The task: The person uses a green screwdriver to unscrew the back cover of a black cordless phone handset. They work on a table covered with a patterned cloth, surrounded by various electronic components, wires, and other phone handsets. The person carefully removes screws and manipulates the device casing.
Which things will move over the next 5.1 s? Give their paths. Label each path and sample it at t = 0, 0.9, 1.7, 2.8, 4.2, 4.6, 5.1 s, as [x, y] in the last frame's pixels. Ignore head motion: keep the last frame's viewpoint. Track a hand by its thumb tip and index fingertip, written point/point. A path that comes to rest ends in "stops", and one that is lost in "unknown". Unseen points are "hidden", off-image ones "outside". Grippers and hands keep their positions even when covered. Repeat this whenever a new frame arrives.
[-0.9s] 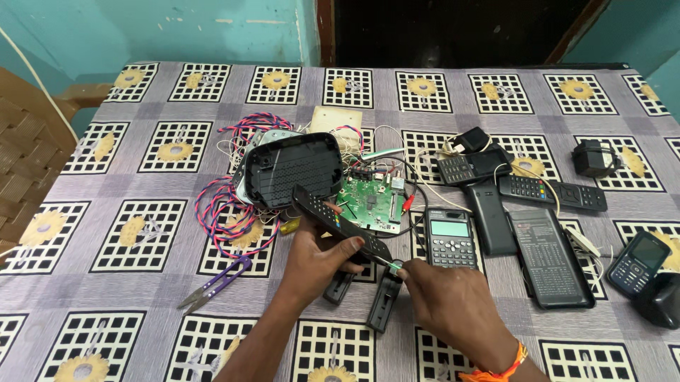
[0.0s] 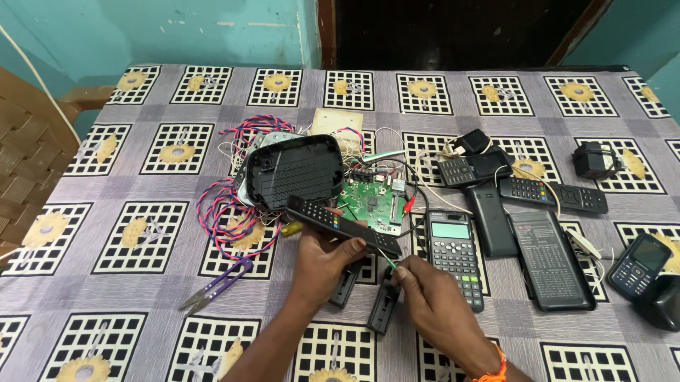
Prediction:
black remote control with coloured buttons: [342, 226] [368, 242] [370, 240] [356, 234] [355, 237] [355, 237] [368, 249]
green screwdriver: [394, 265] [425, 273] [422, 266] [389, 261] [383, 262] [383, 262] [393, 264]
left hand: [358, 240]/[341, 216] [382, 273]/[372, 226] [383, 268]/[374, 227] [379, 254]/[355, 223] [379, 255]/[351, 226] [378, 255]/[352, 225] [394, 274]/[378, 242]
right hand: [400, 269]/[399, 283] [398, 293]/[412, 264] [403, 284]/[405, 259] [406, 283]/[397, 259] [396, 283]/[393, 267] [400, 284]/[392, 265] [408, 280]/[400, 263]

